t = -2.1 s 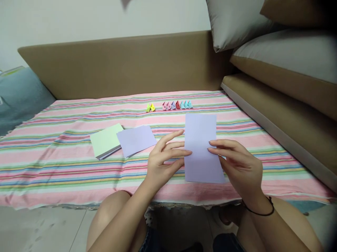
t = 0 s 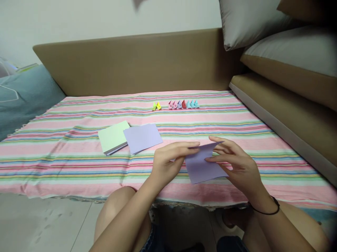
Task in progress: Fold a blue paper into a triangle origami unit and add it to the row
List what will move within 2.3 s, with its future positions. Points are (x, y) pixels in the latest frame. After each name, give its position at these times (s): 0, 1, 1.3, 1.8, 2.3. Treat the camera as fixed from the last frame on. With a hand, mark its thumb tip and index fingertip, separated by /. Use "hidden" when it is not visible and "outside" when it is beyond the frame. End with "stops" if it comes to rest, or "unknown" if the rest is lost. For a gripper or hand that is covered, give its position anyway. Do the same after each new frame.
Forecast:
lavender-blue paper sheet: (203, 161) (219, 168) (206, 151) (204, 153) (205, 156)
left hand: (188, 152)/(201, 154) (207, 180)/(208, 187) (194, 152)/(201, 147) (200, 154)/(193, 137) (197, 151)/(195, 141)
right hand: (214, 160)/(206, 160) (221, 159)/(216, 154) (215, 158)/(213, 159) (211, 153)/(219, 143) (213, 152)/(211, 151)

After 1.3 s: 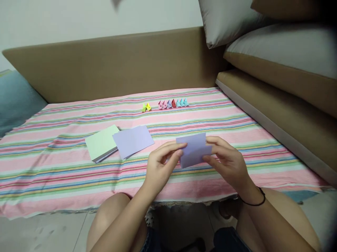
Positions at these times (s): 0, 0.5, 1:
left hand: (181, 152)/(188, 147) (188, 153)/(180, 137) (185, 151)/(183, 141)
right hand: (202, 156)/(200, 157) (199, 151)/(205, 141) (201, 150)/(199, 149)

